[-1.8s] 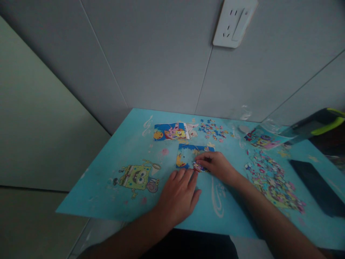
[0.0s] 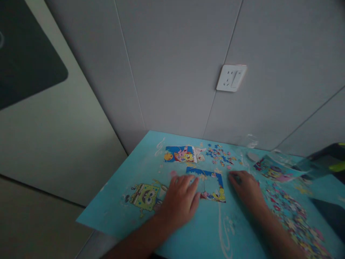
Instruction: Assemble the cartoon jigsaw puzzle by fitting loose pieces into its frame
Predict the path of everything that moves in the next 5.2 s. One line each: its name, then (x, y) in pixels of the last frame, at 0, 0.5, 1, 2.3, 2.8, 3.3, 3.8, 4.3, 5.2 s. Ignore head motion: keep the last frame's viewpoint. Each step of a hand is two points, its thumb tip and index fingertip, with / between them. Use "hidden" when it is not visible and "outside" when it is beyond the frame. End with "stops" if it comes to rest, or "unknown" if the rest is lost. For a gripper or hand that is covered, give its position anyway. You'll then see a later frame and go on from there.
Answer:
SpongeBob reference picture card: (180, 154) (177, 142) (174, 156) (163, 158) stops
left hand: (198, 191)/(200, 177) (176, 149)/(174, 145) (180, 164)/(185, 158) (189, 188)/(196, 181) (188, 188)/(194, 175) (188, 188)/(192, 173) (187, 189)/(192, 174) (188, 188)/(193, 173) (191, 187)/(195, 174)
right hand: (231, 176)/(229, 174) (228, 176)/(225, 174) (218, 182)/(214, 174) (204, 198)/(204, 176) (204, 194)/(205, 176) (204, 194)/(205, 176) unknown

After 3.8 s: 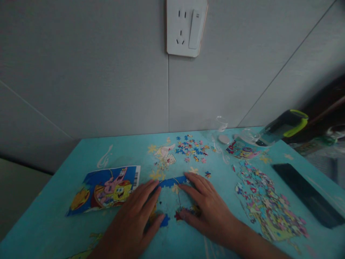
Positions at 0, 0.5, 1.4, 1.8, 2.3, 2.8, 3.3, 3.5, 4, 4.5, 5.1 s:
left hand: (159, 212)/(162, 189) (160, 211)/(163, 187) (162, 213)/(166, 190) (164, 216)/(166, 191) (162, 213)/(164, 189) (162, 213)/(164, 190) (150, 199)/(153, 183) (151, 200)/(156, 185) (152, 200)/(157, 187) stops

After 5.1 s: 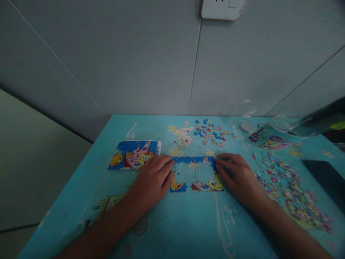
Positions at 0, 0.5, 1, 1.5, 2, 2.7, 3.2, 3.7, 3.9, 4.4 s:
left hand: (171, 172)/(177, 162) (171, 172)/(176, 162) (173, 173)/(177, 162) (173, 173)/(176, 162) (173, 173)/(177, 162) (176, 179)/(182, 169) (182, 190)/(186, 187) (182, 191)/(186, 187) (182, 190)/(187, 186) (178, 189)/(175, 194)
right hand: (219, 166)/(213, 161) (219, 167)/(212, 161) (219, 166)/(213, 160) (219, 166)/(213, 161) (218, 167)/(213, 162) (206, 189)/(201, 180) (200, 193)/(196, 184) (201, 192)/(198, 186) (202, 190)/(197, 180) (219, 187)/(216, 198)

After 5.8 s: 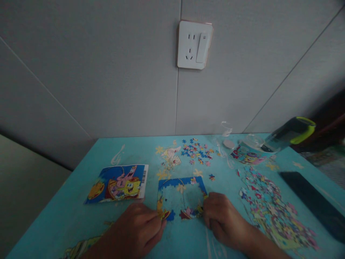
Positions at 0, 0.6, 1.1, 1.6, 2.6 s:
blue puzzle piece: (184, 153) (184, 153) (175, 150) stops
left hand: (162, 221)/(155, 234) (181, 160)/(184, 153) (170, 154)/(176, 152) (173, 158)/(179, 152) (177, 169)/(184, 158)
right hand: (211, 218)/(210, 230) (197, 234)/(202, 246) (192, 229)/(200, 240) (198, 221)/(203, 236) (194, 220)/(202, 236)

